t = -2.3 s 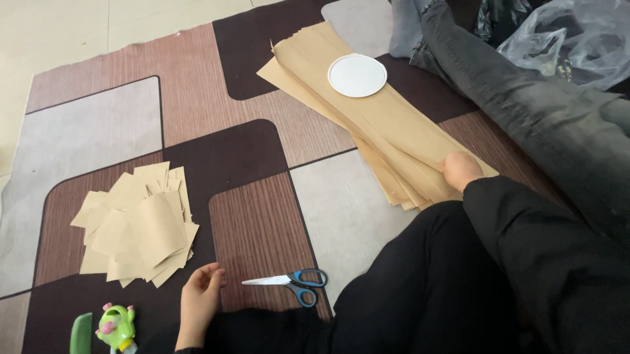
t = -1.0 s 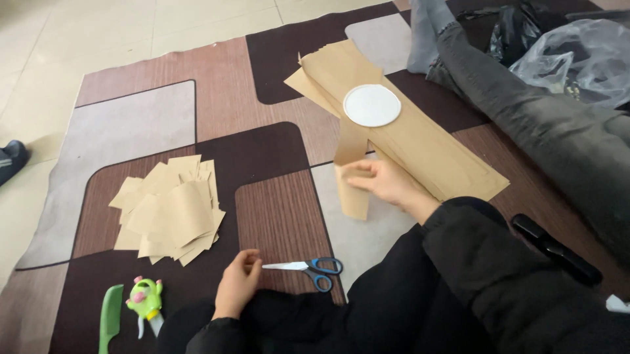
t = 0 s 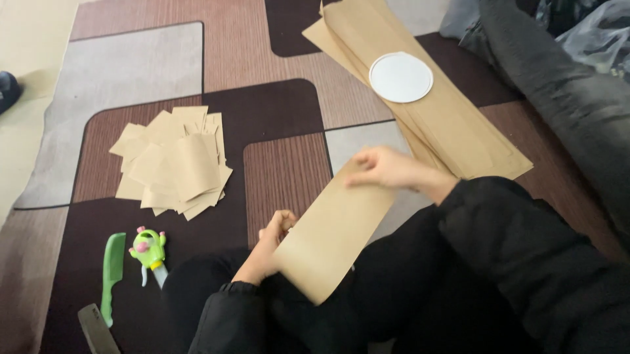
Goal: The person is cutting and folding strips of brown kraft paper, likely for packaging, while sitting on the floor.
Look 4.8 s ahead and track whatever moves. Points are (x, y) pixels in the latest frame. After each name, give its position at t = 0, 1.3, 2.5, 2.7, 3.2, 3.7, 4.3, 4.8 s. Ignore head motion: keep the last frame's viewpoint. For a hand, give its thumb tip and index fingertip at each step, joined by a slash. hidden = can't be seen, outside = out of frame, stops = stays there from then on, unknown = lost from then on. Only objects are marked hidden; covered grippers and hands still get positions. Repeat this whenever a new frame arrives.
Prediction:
long brown kraft paper strip: (333, 231) (339, 212) (344, 186) (354, 187) (328, 190) (329, 188) (335, 184) (335, 190)
left hand: (299, 239)/(294, 223) (303, 237)/(292, 244) (305, 244)/(301, 243) (274, 216)/(273, 214) (234, 204)/(239, 202) (236, 201)/(240, 205) (241, 201)/(245, 198) (239, 203)/(243, 206)
right hand: (350, 177)/(347, 167) (369, 161)/(374, 152) (390, 137)/(396, 132) (429, 149)/(432, 144) (405, 158)/(409, 154) (406, 157)/(408, 155) (417, 158)/(415, 158) (415, 162)/(413, 161)

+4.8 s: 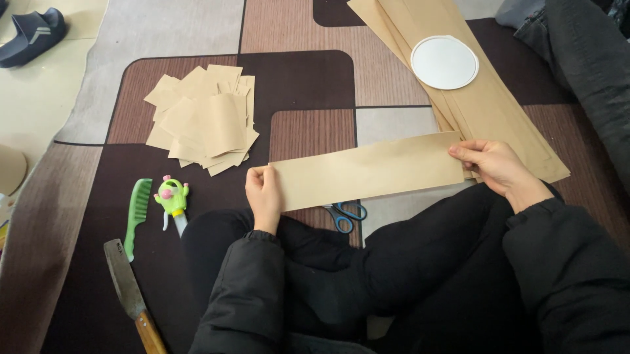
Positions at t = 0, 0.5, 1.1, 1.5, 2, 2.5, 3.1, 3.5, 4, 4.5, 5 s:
long brown kraft paper strip: (366, 171) (367, 171) (369, 169) (391, 177) (314, 132) (315, 147) (313, 138) (355, 166) (347, 172) (338, 169) (354, 170)
blue and black scissors: (339, 211) (339, 211) (339, 211) (339, 211) (339, 211) (333, 206) (349, 198) (393, 175) (382, 180) (382, 178) (393, 175)
left hand: (269, 170)/(272, 175) (268, 170)/(270, 169) (266, 165)/(270, 167) (310, 195)/(307, 182) (298, 181)/(292, 178) (308, 190)/(302, 183) (297, 177)/(288, 168) (340, 209)/(336, 190) (333, 200)/(326, 196) (324, 189)/(327, 192) (346, 213)/(338, 200)
right hand: (455, 152)/(453, 152) (454, 151)/(453, 150) (454, 149)/(453, 148) (478, 133)/(473, 131) (437, 154)/(441, 143) (343, 225)/(342, 217) (350, 201)/(346, 200) (393, 172)/(394, 176) (372, 187)/(378, 180) (371, 185)/(375, 183) (380, 179)/(385, 178)

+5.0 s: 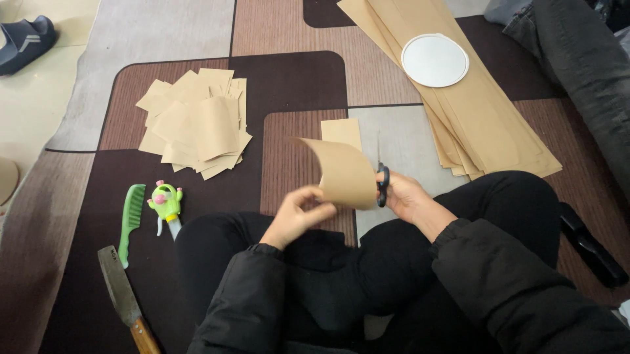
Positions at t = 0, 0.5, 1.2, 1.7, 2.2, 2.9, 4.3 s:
long brown kraft paper strip: (345, 169) (304, 163) (307, 166) (293, 149) (305, 155) stops
blue and black scissors: (381, 174) (378, 167) (307, 215) (291, 223) (292, 214) (275, 212) (237, 225)
left hand: (337, 213)/(330, 199) (266, 174)/(269, 168) (295, 177)/(299, 175) (265, 170)/(284, 156) (290, 172)/(297, 157) (307, 176)/(308, 181) (307, 175)/(316, 180)
right hand: (371, 177)/(377, 176) (372, 167)/(372, 172) (330, 230)/(321, 232) (317, 253)/(311, 230) (321, 236)/(320, 218) (326, 222)/(323, 208) (323, 218)/(319, 209)

